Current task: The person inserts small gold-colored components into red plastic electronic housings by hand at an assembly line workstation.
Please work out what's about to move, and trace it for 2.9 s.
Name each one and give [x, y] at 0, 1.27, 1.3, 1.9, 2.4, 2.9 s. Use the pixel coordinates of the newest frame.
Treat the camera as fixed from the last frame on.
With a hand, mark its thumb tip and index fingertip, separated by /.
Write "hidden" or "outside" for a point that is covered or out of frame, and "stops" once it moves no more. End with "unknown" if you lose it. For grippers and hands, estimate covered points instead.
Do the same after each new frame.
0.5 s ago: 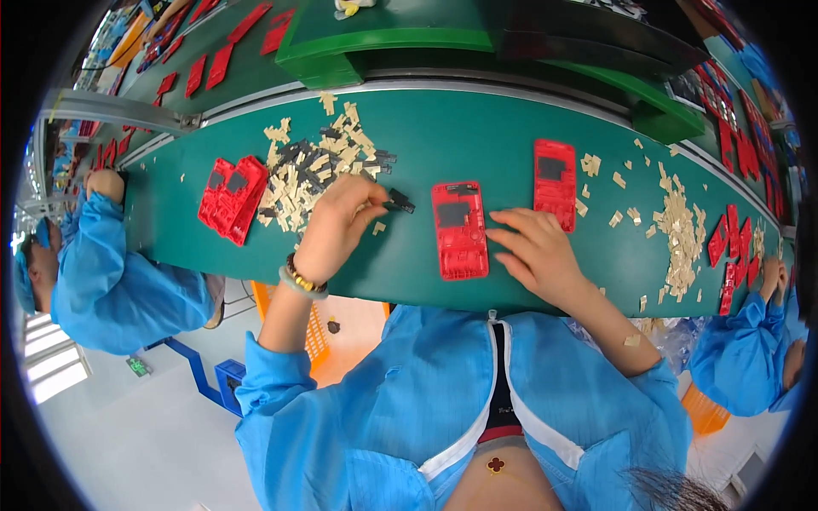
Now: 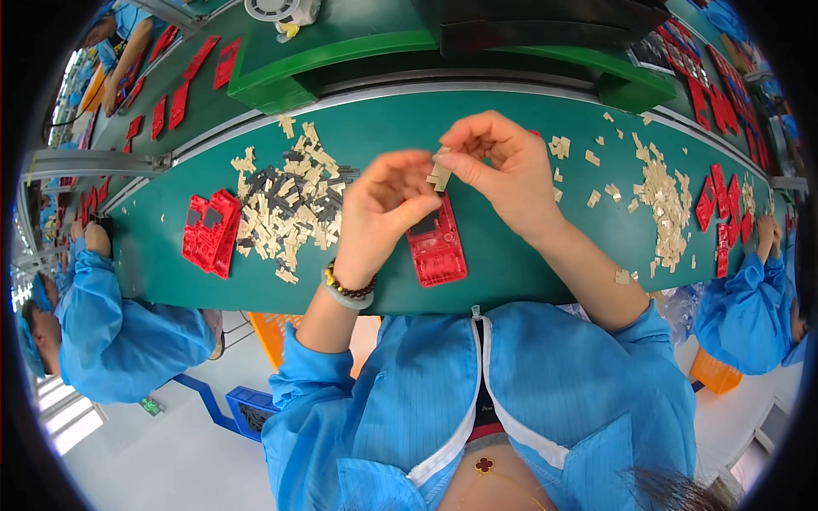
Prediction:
small black adhesive pad with gold backing: [440, 171] [486, 166] [486, 165] [523, 157] [511, 136] [512, 141]
left hand: [435, 196]/[433, 173] [472, 188]/[481, 166] [472, 182]/[482, 160] [501, 152]/[527, 129] [516, 185]/[519, 152] [519, 187]/[510, 158]
right hand: [442, 159]/[444, 141] [493, 187]/[509, 172] [494, 182]/[510, 166] [533, 167]/[539, 148] [521, 134]/[522, 139] [520, 137]/[523, 142]

